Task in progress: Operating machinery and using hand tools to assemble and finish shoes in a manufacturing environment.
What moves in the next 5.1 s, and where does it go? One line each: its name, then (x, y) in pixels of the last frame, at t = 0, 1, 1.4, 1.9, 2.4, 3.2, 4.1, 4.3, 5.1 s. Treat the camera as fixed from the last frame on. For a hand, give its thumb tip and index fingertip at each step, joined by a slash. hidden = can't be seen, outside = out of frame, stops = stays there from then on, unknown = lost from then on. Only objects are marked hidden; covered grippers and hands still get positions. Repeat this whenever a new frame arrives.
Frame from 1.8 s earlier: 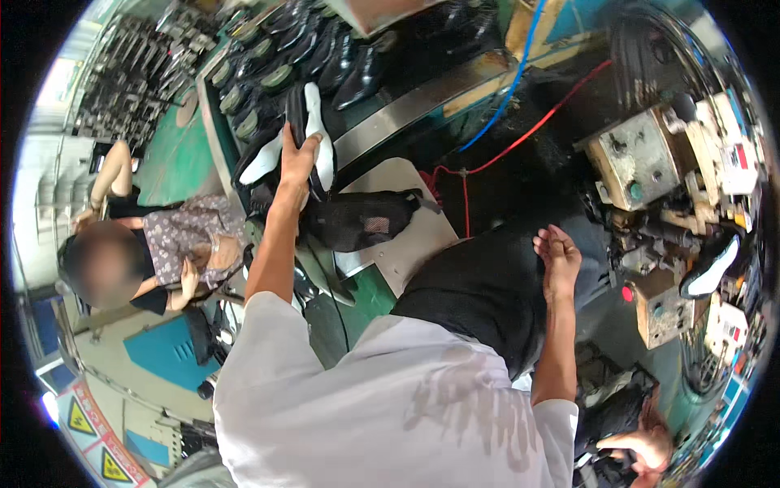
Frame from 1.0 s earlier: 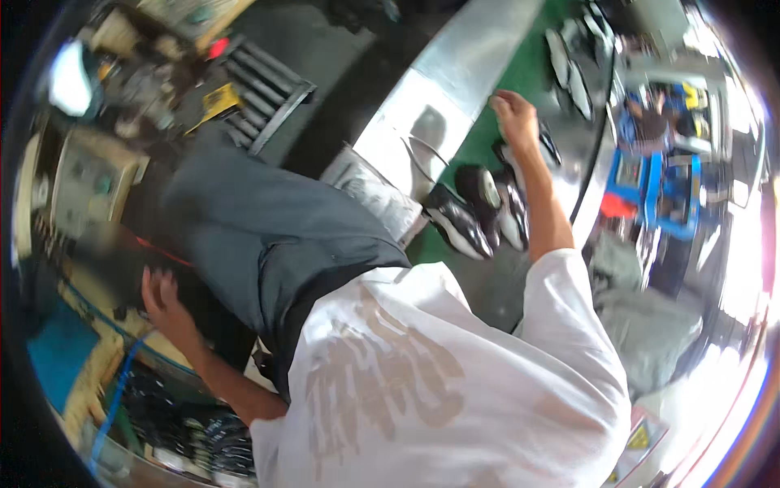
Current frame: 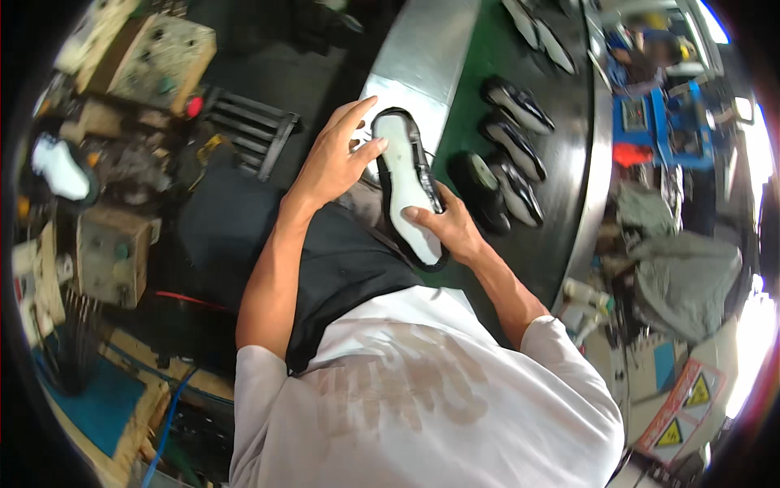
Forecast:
black shoe with white insole: (408, 185) (252, 254) (270, 247) (203, 293) (223, 303) (216, 229) (56, 137) (60, 149) hidden
black shoe with white insole: (62, 170) (62, 170) (62, 170) (62, 170) (62, 170) (62, 170) (85, 259) (107, 280) (120, 230)
left hand: (373, 135)/(372, 104) (208, 229)/(193, 218) (217, 241)/(226, 224) (208, 359)/(165, 266) (247, 317)/(191, 286) (195, 221)/(196, 209) (84, 294)/(88, 256) (108, 308)/(109, 278) (148, 255)/(111, 264)
right hand: (407, 216)/(421, 189) (224, 227)/(213, 198) (243, 215)/(235, 193) (294, 281)/(254, 205) (281, 263)/(239, 217) (305, 232)/(255, 250) (89, 162)/(55, 163) (98, 175)/(63, 175) (65, 145)/(50, 142)

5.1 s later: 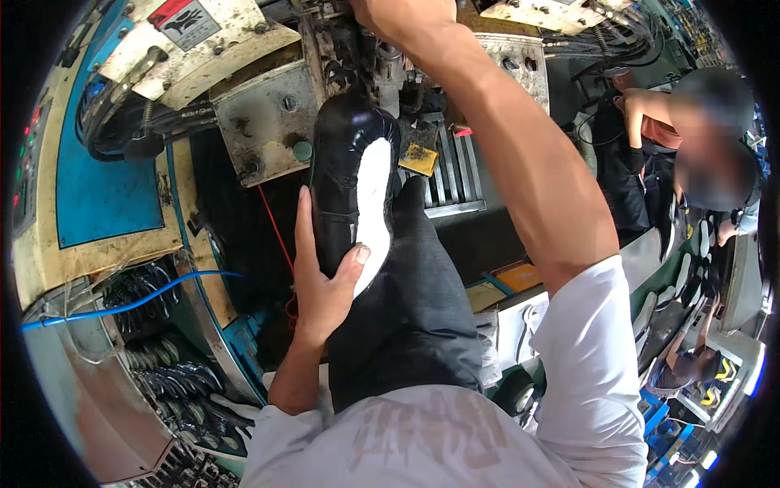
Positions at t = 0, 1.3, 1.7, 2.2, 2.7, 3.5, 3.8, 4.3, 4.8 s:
black shoe with white insole: (356, 189) (394, 301) (403, 306) (403, 307) (406, 307) (404, 307) (404, 310) (427, 299) (492, 323)
metal lasting pliers: (528, 329) (519, 302) (439, 291) (431, 288) (438, 280) (430, 287) (423, 285) (525, 314) (592, 378)
left hand: (358, 249)/(303, 191) (404, 269)/(377, 233) (416, 282)/(384, 233) (411, 283)/(383, 236) (414, 278)/(388, 234) (411, 284)/(385, 231) (411, 284)/(379, 235) (427, 338)/(416, 287) (496, 340)/(514, 310)
right hand: (379, 3)/outside (504, 303)/(494, 297) (438, 291)/(453, 305) (429, 292)/(438, 303) (443, 285)/(457, 284) (432, 281)/(446, 279) (426, 280)/(440, 277) (508, 318)/(496, 320) (566, 365)/(546, 363)

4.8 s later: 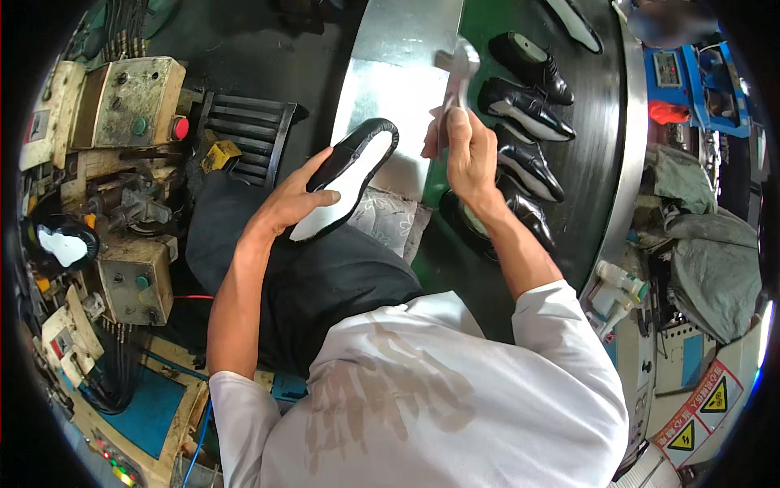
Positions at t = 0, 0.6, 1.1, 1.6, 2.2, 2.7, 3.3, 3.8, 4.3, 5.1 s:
black shoe with white insole: (345, 179) (336, 176) (329, 181) (317, 180) (212, 377) (429, 454) (471, 395) hidden hidden hidden
metal lasting pliers: (457, 91) (419, 101) (379, 127) (402, 142) hidden hidden hidden hidden (401, 153) (401, 153)
left hand: (336, 197)/(333, 151) (331, 199)/(324, 155) (324, 195)/(316, 153) (316, 212)/(289, 164) (264, 391)/(221, 393) (427, 448)/(438, 460) (478, 397)/(479, 396) (461, 386)/(458, 399) (315, 403)/(312, 395) (303, 272)/(310, 251)
right hand: (435, 117)/(426, 142) (417, 124)/(408, 151) (393, 130)/(396, 151) (403, 153)/(424, 155) (184, 301)/(173, 277) (212, 259)/(215, 254) (217, 258)/(220, 258) (220, 270)/(224, 270) (394, 81)/(394, 70) (483, 263)/(512, 234)

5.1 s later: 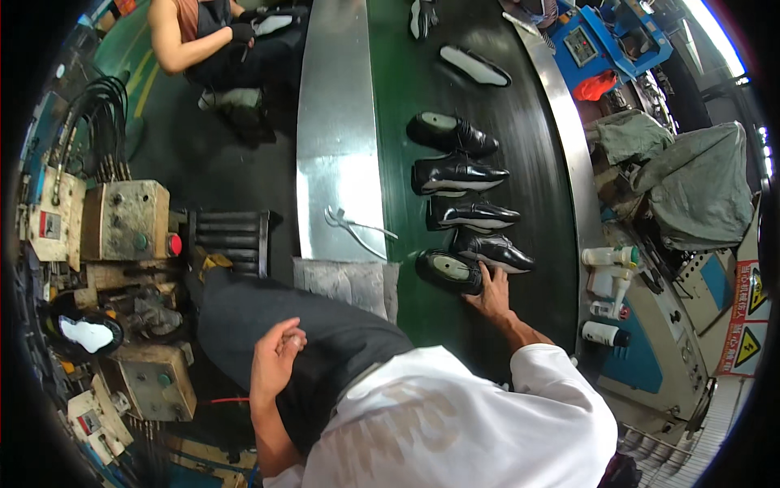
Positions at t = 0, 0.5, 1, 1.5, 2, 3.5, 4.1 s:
black shoe with white insole: (85, 332) (85, 332) (85, 332) (85, 332) (85, 332) (85, 332) (102, 369)
black shoe with white insole: (448, 271) (455, 195) (248, 314) (257, 365) (258, 355) (206, 371) (86, 311)
left hand: (298, 340)/(299, 322) (313, 290)/(315, 272) (195, 280)/(184, 265) (202, 352)/(198, 345) (214, 354)/(210, 330) (192, 343)/(203, 336) (103, 375)/(105, 359)
right hand: (466, 296)/(481, 260) (449, 206)/(452, 210) (286, 295)/(285, 298) (227, 343)/(213, 320) (242, 337)/(227, 304) (305, 338)/(267, 357) (127, 323)/(97, 336)

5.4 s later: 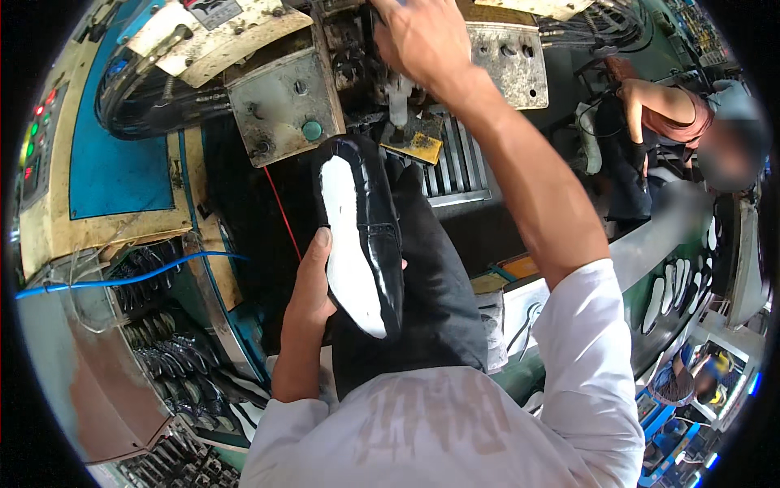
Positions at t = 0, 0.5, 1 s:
black shoe with white insole: (358, 235) (372, 215) (393, 246)
left hand: (316, 223)/(367, 219) (344, 201)/(387, 198) (397, 285)/(353, 219)
right hand: (391, 51)/(385, 9) (397, 66)/(402, 24) (427, 185)/(402, 151)

